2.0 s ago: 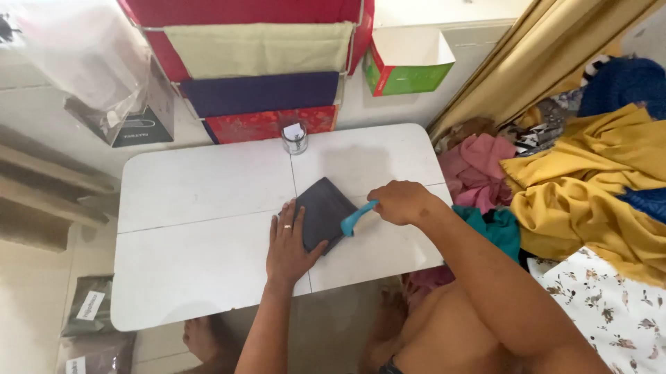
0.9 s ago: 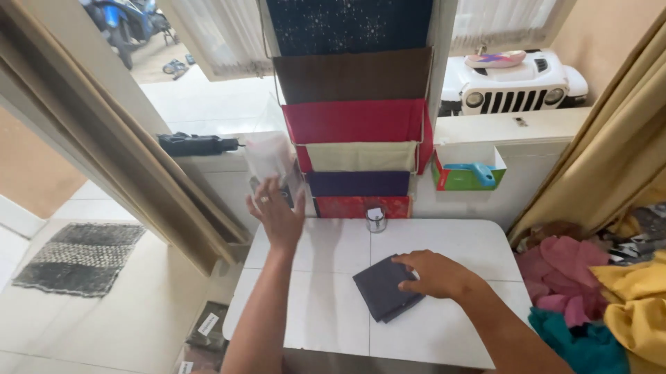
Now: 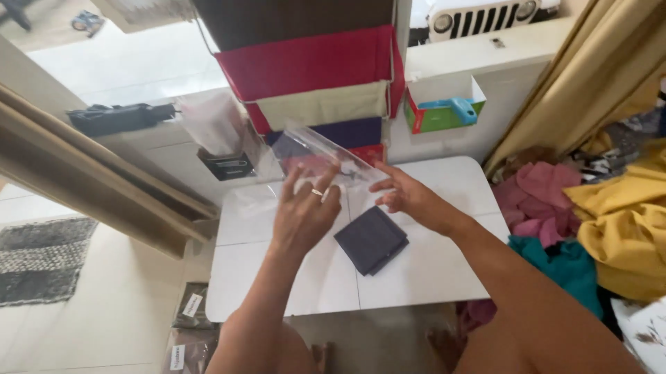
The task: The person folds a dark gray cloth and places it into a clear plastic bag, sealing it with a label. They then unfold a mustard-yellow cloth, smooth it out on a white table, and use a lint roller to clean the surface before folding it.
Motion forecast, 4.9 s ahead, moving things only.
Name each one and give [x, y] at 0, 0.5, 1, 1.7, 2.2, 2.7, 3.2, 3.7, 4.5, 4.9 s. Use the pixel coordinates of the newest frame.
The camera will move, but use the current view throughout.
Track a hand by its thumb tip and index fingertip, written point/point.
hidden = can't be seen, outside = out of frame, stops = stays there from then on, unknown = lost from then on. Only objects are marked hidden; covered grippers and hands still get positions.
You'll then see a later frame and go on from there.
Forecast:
folded dark gray cloth: [370, 240] [370, 240] [370, 240] [370, 240] [370, 240] [370, 240] [366, 242] [368, 247] [422, 209] [388, 216]
clear plastic bag: [317, 166] [346, 223] [338, 234] [335, 251] [333, 231] [334, 239] [306, 238] [295, 248] [369, 241] [365, 244]
left hand: [332, 191]/[331, 188] [353, 221]/[322, 183] [336, 225]/[336, 217] [332, 236]/[338, 227] [303, 225]/[286, 197] [313, 274]/[317, 265] [302, 259]/[306, 239] [309, 257]/[308, 242] [376, 244]/[381, 222] [366, 211]/[377, 202]
right hand: [383, 195]/[379, 162] [384, 214]/[378, 207] [381, 230]/[371, 200] [357, 241]/[352, 228] [359, 212]/[359, 209] [356, 215]/[366, 208] [366, 234]/[390, 211] [370, 246]/[383, 227] [435, 206]/[436, 190] [405, 215]/[407, 198]

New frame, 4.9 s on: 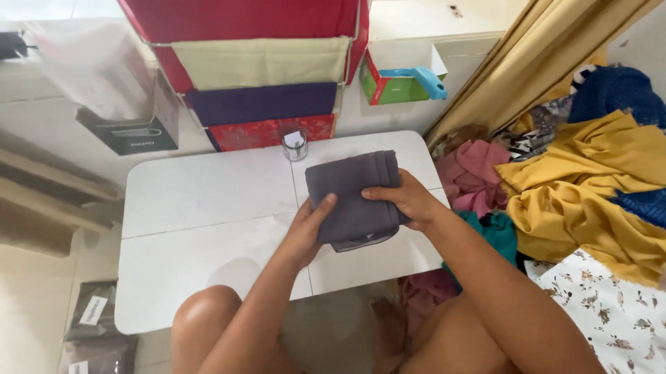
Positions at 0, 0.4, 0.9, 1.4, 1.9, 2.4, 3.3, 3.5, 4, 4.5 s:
folded dark gray cloth: [354, 199] [339, 211] [327, 224] [320, 213] [332, 222] [330, 223] [377, 204] [373, 214] stops
clear plastic bag: [316, 226] [312, 232] [306, 240] [306, 240] [306, 240] [306, 240] [321, 227] [318, 225] [311, 230] [307, 219]
left hand: [325, 194]/[333, 181] [314, 217]/[313, 191] [305, 226]/[313, 208] [295, 204]/[310, 195] [330, 217]/[324, 203] [322, 215]/[320, 203] [312, 250]/[318, 228] [317, 242]/[322, 227] [329, 228]/[327, 223] [329, 211]/[330, 209]
right hand: [365, 194]/[364, 174] [357, 213]/[356, 193] [362, 224]/[345, 212] [331, 231]/[325, 202] [350, 243]/[333, 217] [361, 253]/[335, 220] [378, 213]/[370, 196] [374, 222]/[364, 207] [371, 229]/[366, 214] [365, 223]/[367, 209]

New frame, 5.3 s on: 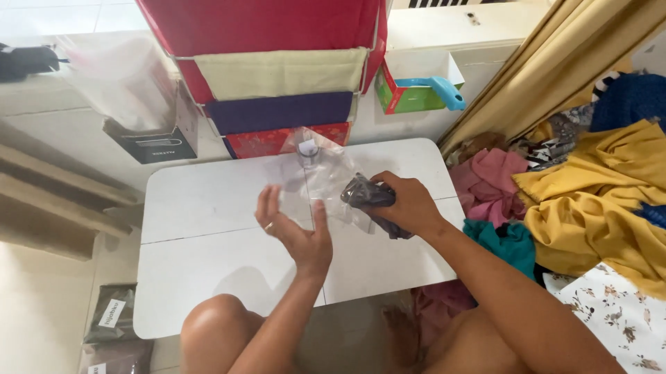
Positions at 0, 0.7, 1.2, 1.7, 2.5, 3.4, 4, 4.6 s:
folded dark gray cloth: [377, 204] [337, 230] [336, 229] [345, 219] [331, 211] [321, 229] [322, 232] [312, 226]
clear plastic bag: [317, 177] [291, 211] [302, 200] [300, 190] [281, 192] [288, 201] [301, 206] [294, 199]
left hand: [321, 200]/[280, 186] [287, 209]/[324, 203] [285, 193]/[322, 198] [302, 196]/[300, 200] [270, 189]/[317, 182] [261, 200]/[301, 201] [272, 202]/[323, 200] [258, 207]/[311, 184]
right hand: [368, 212]/[372, 185] [330, 241]/[333, 195] [339, 221]/[345, 202] [356, 200]/[365, 176] [329, 287]/[316, 204] [337, 260]/[312, 219] [327, 260]/[300, 211] [335, 255]/[302, 218]

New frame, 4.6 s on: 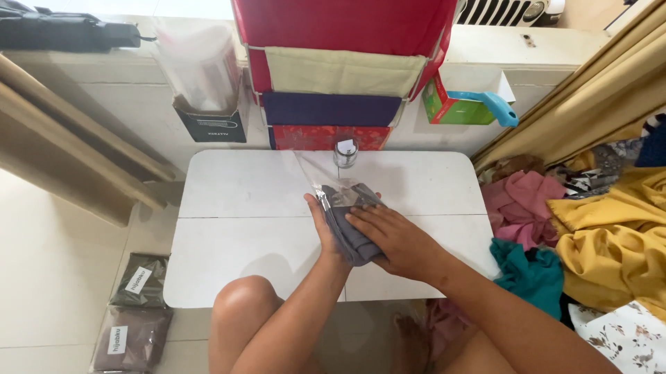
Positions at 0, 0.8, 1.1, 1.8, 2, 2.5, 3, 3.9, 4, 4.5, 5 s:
folded dark gray cloth: [352, 222] [345, 209] [348, 207] [364, 212] [382, 211] [409, 208] [403, 211] [399, 216] [396, 220] [383, 224] [335, 227]
clear plastic bag: [335, 195] [335, 194] [342, 196] [359, 206] [381, 214] [406, 214] [402, 214] [399, 215] [397, 216] [387, 220] [358, 208]
left hand: [303, 197]/[352, 183] [301, 200]/[353, 178] [303, 198]/[357, 174] [321, 190]/[373, 194] [329, 194]/[329, 208] [391, 222]/[388, 201] [388, 222]/[385, 201] [388, 218]/[385, 203] [389, 216]/[386, 199] [374, 204]/[373, 204] [298, 175]/[278, 156]
right hand: [370, 254]/[345, 213] [357, 236]/[347, 209] [372, 231]/[353, 207] [379, 261]/[368, 210] [411, 225]/[392, 204] [439, 217]/[433, 181] [437, 211]/[435, 181] [435, 205]/[438, 200] [436, 204]/[438, 200] [405, 253]/[402, 172] [348, 234]/[344, 232]

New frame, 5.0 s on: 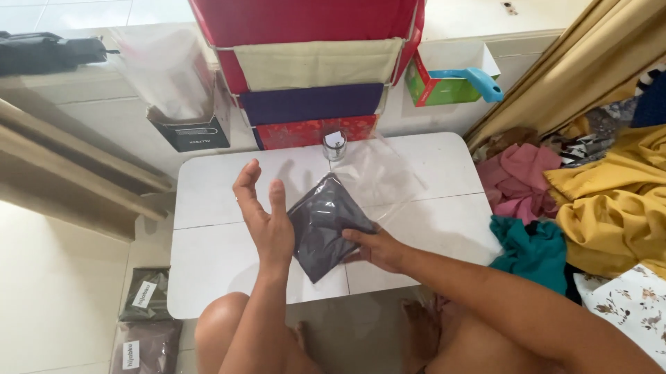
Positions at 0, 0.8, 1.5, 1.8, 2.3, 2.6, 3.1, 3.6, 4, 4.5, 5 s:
folded dark gray cloth: [327, 225] [324, 234] [325, 233] [324, 230] [333, 227] [334, 231] [330, 232] [339, 236] [341, 233] [341, 229] [340, 209]
clear plastic bag: [349, 205] [345, 234] [344, 233] [344, 230] [355, 228] [353, 231] [349, 231] [353, 233] [352, 230] [354, 228] [357, 207]
white hijabku label: hidden [328, 145] [328, 148] [411, 163] [421, 233] [406, 224] [398, 222] [391, 227] [386, 224] [376, 229] [382, 210]
left hand: [277, 179]/[255, 161] [335, 258]/[342, 229] [352, 258]/[342, 228] [349, 248]/[335, 227] [332, 243]/[314, 223] [326, 241]/[303, 213] [321, 230]/[288, 208] [319, 231]/[298, 225] [325, 225]/[311, 218] [341, 227]/[325, 217] [331, 209]/[328, 200]
right hand: [340, 232]/[337, 230] [340, 148]/[338, 142] [337, 143]/[331, 143] [405, 166]/[399, 161] [419, 228]/[424, 217] [410, 219]/[418, 209] [396, 224]/[407, 211] [398, 218]/[396, 214] [387, 233]/[390, 217] [383, 233]/[380, 222] [388, 206]/[384, 202]

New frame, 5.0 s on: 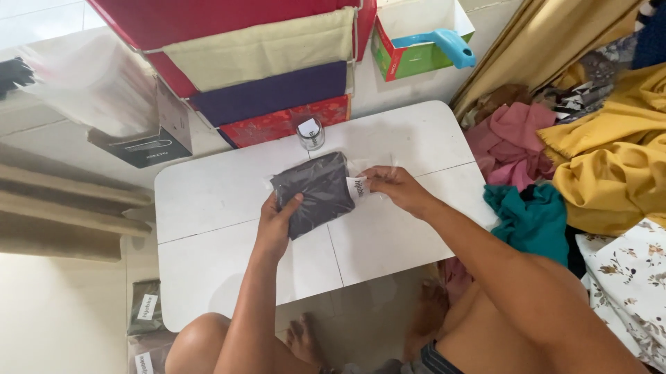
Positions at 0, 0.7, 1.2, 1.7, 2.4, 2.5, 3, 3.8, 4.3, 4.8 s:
folded dark gray cloth: [313, 193] [320, 190] [322, 191] [324, 190] [335, 187] [334, 186] [314, 190] [289, 191] [330, 187] [352, 206]
clear plastic bag: [331, 189] [338, 186] [339, 187] [340, 186] [349, 183] [348, 182] [337, 179] [312, 167] [336, 160] [351, 190]
white hijabku label: [358, 188] [364, 182] [363, 182] [358, 186] [352, 189] [351, 189] [323, 198] [290, 197] [335, 201] [358, 215]
left hand: [302, 196]/[300, 185] [312, 191]/[302, 178] [318, 195]/[302, 179] [322, 194]/[305, 175] [341, 192]/[318, 177] [345, 199]/[319, 178] [313, 205]/[294, 182] [279, 208]/[268, 192] [277, 218]/[274, 173] [330, 199]/[331, 193]
right hand: [364, 184]/[359, 179] [367, 198]/[363, 180] [372, 187]/[368, 174] [366, 189]/[362, 179] [362, 193]/[359, 180] [361, 190]/[358, 179] [401, 159]/[392, 146] [395, 168]/[390, 136] [357, 190]/[354, 162] [373, 204]/[367, 183]

